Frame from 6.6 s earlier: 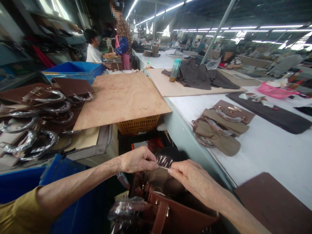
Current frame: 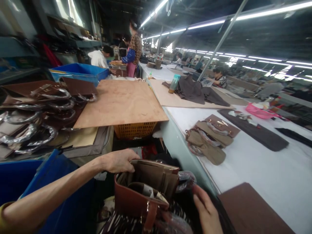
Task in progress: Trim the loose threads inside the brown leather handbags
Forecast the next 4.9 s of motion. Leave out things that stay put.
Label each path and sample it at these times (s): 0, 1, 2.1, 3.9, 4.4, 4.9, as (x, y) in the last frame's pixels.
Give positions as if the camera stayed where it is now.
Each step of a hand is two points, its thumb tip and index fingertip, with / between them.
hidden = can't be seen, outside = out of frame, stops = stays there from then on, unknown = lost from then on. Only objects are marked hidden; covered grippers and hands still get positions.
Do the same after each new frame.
brown leather handbag with olive lining: (146, 190) (152, 190) (151, 197) (186, 198) (160, 201) (159, 197)
left hand: (130, 172)/(136, 174) (138, 176)/(145, 180) (150, 181)/(152, 188) (163, 169)/(171, 156) (153, 167)/(162, 166) (160, 165)/(161, 169)
right hand: (193, 193)/(190, 186) (177, 171)/(181, 183) (165, 176)/(173, 188) unknown

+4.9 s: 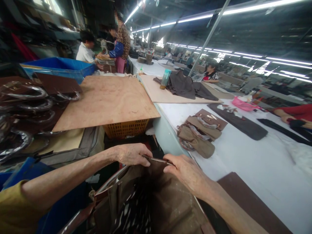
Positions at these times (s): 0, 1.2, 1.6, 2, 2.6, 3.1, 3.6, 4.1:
brown leather handbag with olive lining: (149, 200) (142, 198) (142, 196) (150, 190) (145, 190) (146, 183) (145, 176) (144, 176)
left hand: (149, 166)/(151, 169) (150, 161)/(145, 166) (142, 180)/(150, 159) (131, 182)/(134, 151) (115, 171)/(121, 168) (128, 159)/(130, 154) (132, 150)/(137, 148) (131, 151)/(132, 149)
right hand: (167, 169)/(166, 168) (156, 161)/(161, 165) (152, 157)/(154, 163) (155, 153)/(156, 160) (154, 159)/(160, 166) (153, 156)/(157, 158) stops

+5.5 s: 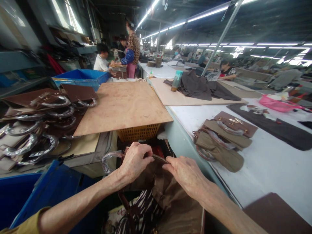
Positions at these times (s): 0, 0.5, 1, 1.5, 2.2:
brown leather handbag with olive lining: (163, 194) (161, 194) (159, 192) (157, 192) (156, 186)
left hand: (151, 159)/(149, 159) (153, 159)/(150, 159) (153, 159)/(155, 157) (152, 163)/(154, 161) (148, 160)/(149, 157)

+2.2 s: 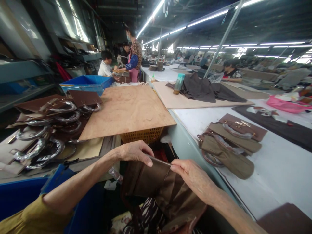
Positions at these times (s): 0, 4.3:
brown leather handbag with olive lining: (161, 194) outside
left hand: (152, 166)/(153, 163) (152, 203)/(147, 212)
right hand: (174, 167)/(179, 177) (188, 209)/(194, 223)

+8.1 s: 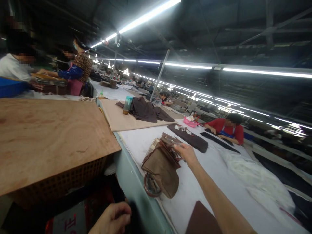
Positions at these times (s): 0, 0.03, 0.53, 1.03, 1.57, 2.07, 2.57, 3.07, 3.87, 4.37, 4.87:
brown leather handbag with olive lining: (161, 168) (163, 167) (202, 210) hidden outside hidden hidden hidden hidden outside outside
left hand: (132, 217)/(131, 217) (135, 211)/(134, 207) (143, 172)/(141, 168) outside/(105, 228) outside outside outside/(85, 228) outside outside outside outside
right hand: (175, 145)/(174, 148) (177, 145)/(176, 148) (227, 164)/(234, 178) unknown

